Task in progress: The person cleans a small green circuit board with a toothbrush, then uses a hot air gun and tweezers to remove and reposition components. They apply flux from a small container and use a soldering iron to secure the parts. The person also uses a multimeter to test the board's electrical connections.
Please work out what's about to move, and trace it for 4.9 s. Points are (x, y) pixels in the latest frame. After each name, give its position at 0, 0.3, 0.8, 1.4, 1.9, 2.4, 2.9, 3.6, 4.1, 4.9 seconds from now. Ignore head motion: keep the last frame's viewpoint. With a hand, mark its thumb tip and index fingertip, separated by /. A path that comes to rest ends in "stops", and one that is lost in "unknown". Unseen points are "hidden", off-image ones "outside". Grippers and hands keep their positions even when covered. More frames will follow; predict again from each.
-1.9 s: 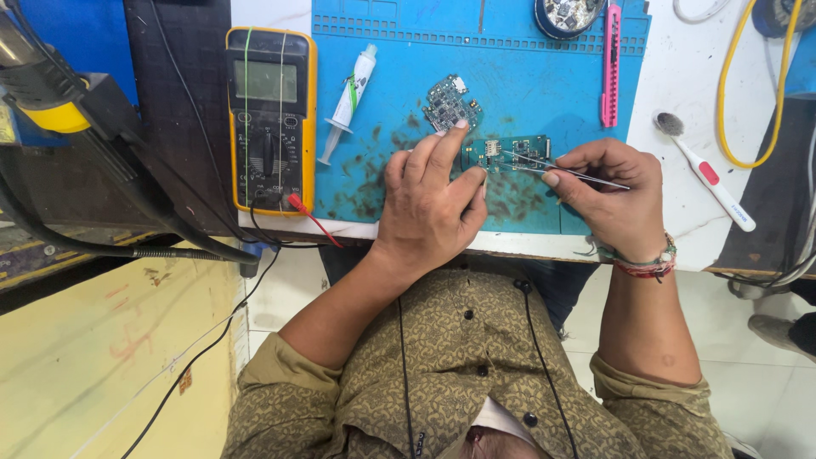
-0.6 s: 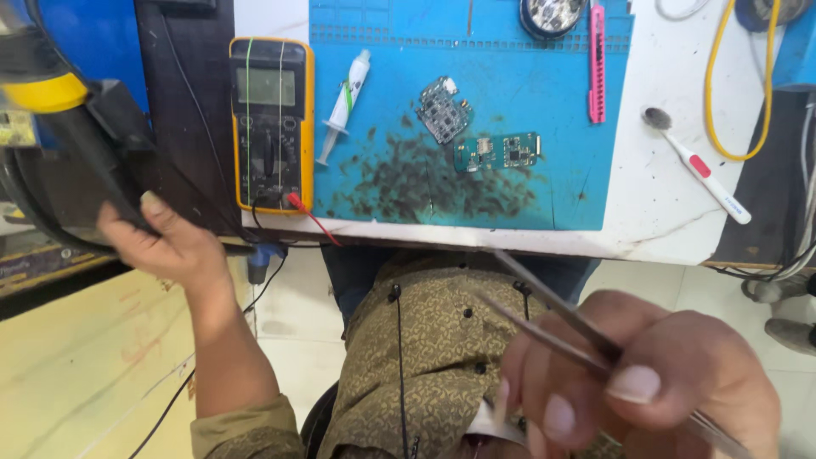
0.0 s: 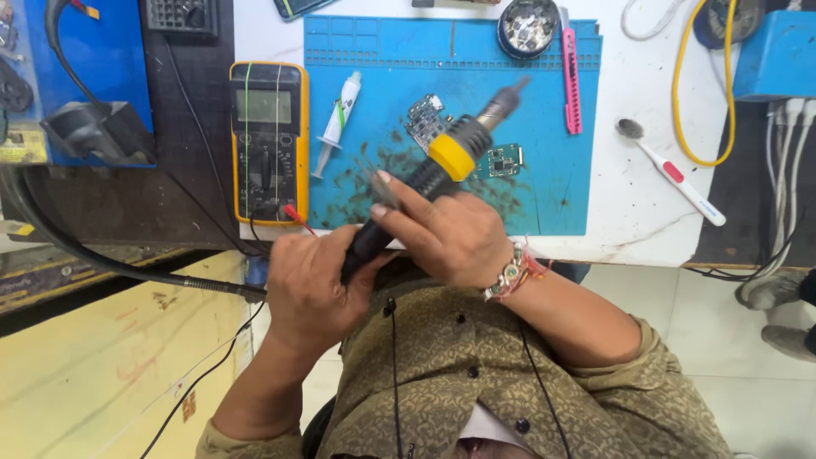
black and yellow hot air gun: (441, 166) (457, 137) (344, 143) (454, 107) (453, 109) (465, 119) stops
metal tweezers: (383, 189) (417, 139) (510, 185) (552, 184) (542, 189) (542, 194) (542, 193) (538, 194) (546, 195) (566, 178)
left hand: (382, 250)/(354, 226) (408, 317)/(405, 300) (256, 226)/(266, 187) (464, 7)/(452, 39) (460, 14)/(447, 49) (489, 27)/(470, 66) (500, 35)/(477, 74) (494, 33)/(474, 69) stops
right hand: (402, 227)/(378, 209) (423, 190)/(409, 167) (503, 194)/(497, 185) (539, 184)/(544, 166) (528, 188)/(532, 180) (526, 188)/(530, 180) (527, 190)/(529, 181) (525, 192)/(528, 183) (533, 190)/(536, 184) (556, 179)/(558, 163)

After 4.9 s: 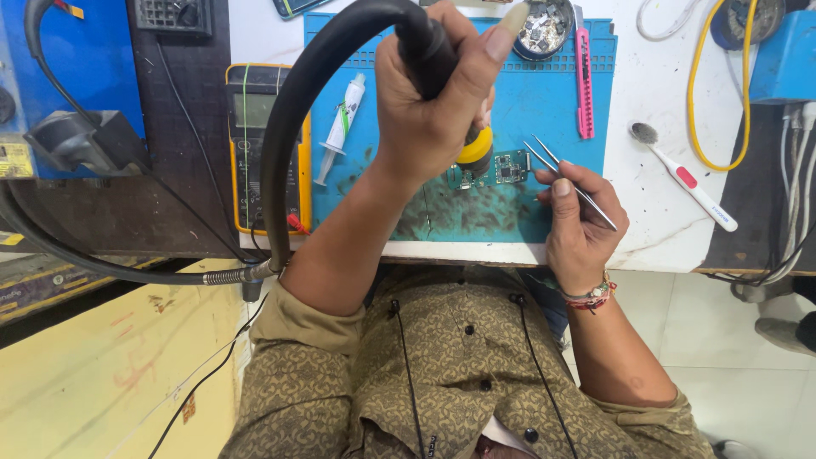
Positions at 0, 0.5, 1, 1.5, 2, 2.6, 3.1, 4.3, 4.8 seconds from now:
black and yellow hot air gun: (473, 143) (489, 138) (468, 61) (466, 69) (474, 76) (470, 74) (466, 80) (64, 127) (77, 151)
metal tweezers: (571, 184) (559, 191) (533, 148) (552, 193) (555, 198) (548, 199) (550, 200) (548, 176) (540, 148)
small green circuit board: (497, 170) (497, 170) (492, 169) (494, 164) (494, 164) (494, 164) (494, 164) (494, 164) (470, 172)
left hand: (504, 44)/(483, 77) (542, 39)/(513, 80) (535, 44)/(508, 91) (535, 55)/(505, 95) (545, 61)/(511, 104) (540, 56)/(508, 100) (532, 60)/(496, 98) (87, 212)/(143, 175) (426, 213)/(416, 201)
right hand: (561, 184)/(563, 167) (547, 188)/(549, 175) (518, 188)/(523, 150) (544, 188)/(542, 173) (540, 190)/(547, 174) (534, 190)/(539, 182) (535, 192)/(540, 186) (537, 173)/(541, 165) (495, 190)/(514, 153)

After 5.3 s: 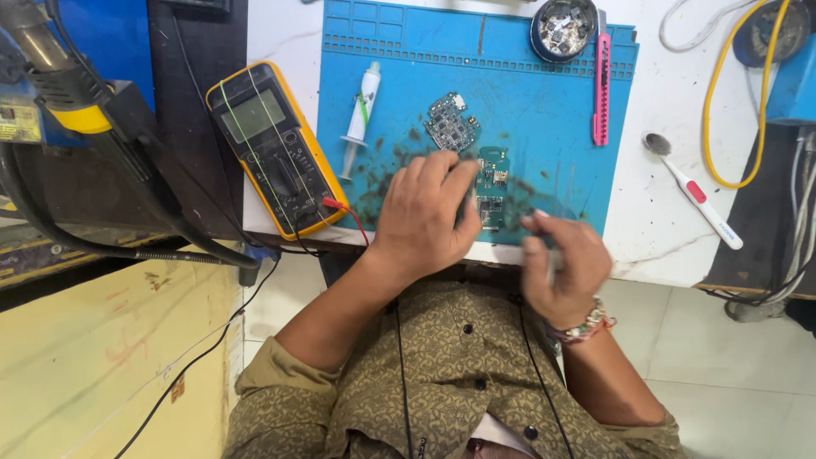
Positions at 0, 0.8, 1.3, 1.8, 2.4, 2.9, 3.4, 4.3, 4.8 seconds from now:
metal tweezers: (551, 255) (533, 227) (530, 227) (526, 227) (547, 122) stops
green-handled soldering iron: hidden hidden hidden hidden hidden hidden (800, 223) (537, 252) (538, 251)
left hand: (473, 206)/(475, 167) (485, 241)/(472, 192) (485, 241)/(474, 194) (485, 241)/(475, 193) (493, 236)/(478, 191) stops
right hand: (533, 230)/(538, 211) (520, 210)/(521, 202) (516, 210)/(517, 204) (515, 211)/(516, 203) (725, 223)/(685, 137) unknown

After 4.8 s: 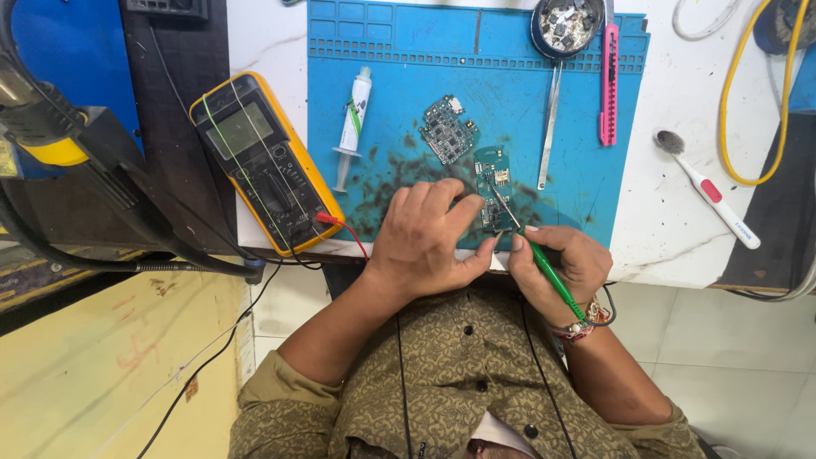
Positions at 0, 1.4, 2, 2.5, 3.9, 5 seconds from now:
green-handled soldering iron: (541, 259) (542, 258) (541, 259) (566, 258) (586, 261) (575, 263)
left hand: (489, 244)/(476, 202) (489, 243)/(476, 203) (488, 243)/(476, 204) (483, 234)/(479, 198) (508, 245)/(479, 164) (492, 234)/(478, 195)
right hand: (518, 237)/(534, 233) (519, 235)/(532, 230) (519, 237)/(533, 232) (547, 236)/(559, 228) (570, 234)/(580, 227) (551, 232)/(562, 234)

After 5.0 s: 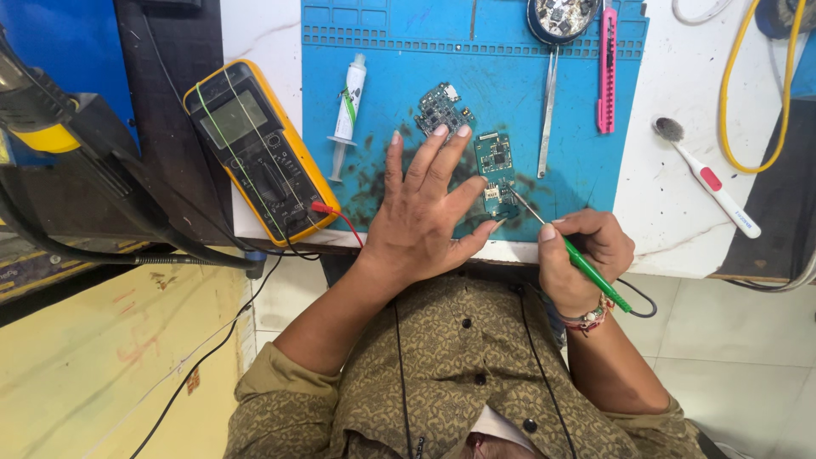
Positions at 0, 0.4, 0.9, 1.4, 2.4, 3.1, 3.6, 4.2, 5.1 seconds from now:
small green circuit board: (497, 176) (497, 175) (494, 165) (495, 158) stops
green-handled soldering iron: (575, 255) (582, 251) (574, 250) (566, 247) stops
right hand: (550, 223)/(562, 226) (554, 220)/(566, 222) (549, 220)/(561, 223) (540, 217)/(554, 218) (535, 216)/(550, 217) stops

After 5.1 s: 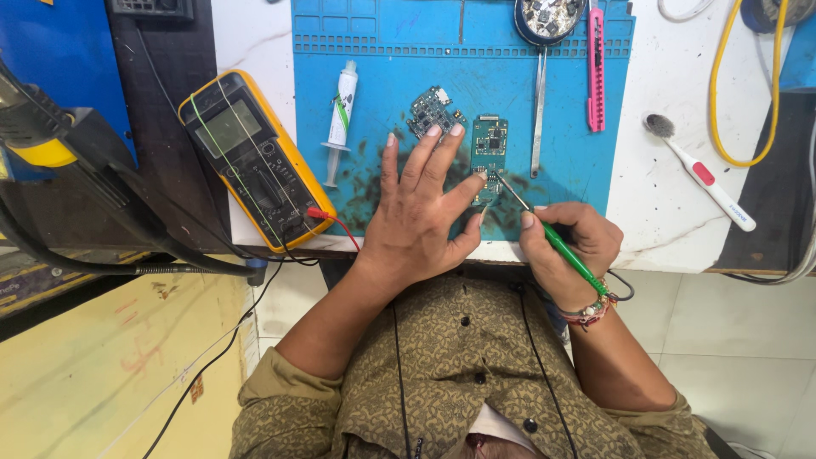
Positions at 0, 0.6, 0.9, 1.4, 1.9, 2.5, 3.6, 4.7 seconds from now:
green-handled soldering iron: (557, 242) (557, 242) (559, 242) (558, 242) (558, 242) (557, 242) outside outside
right hand: (529, 213)/(543, 214) (530, 212)/(545, 214) (530, 213)/(544, 215) (529, 213)/(543, 216) (530, 213)/(545, 214) (529, 213)/(543, 215) outside outside

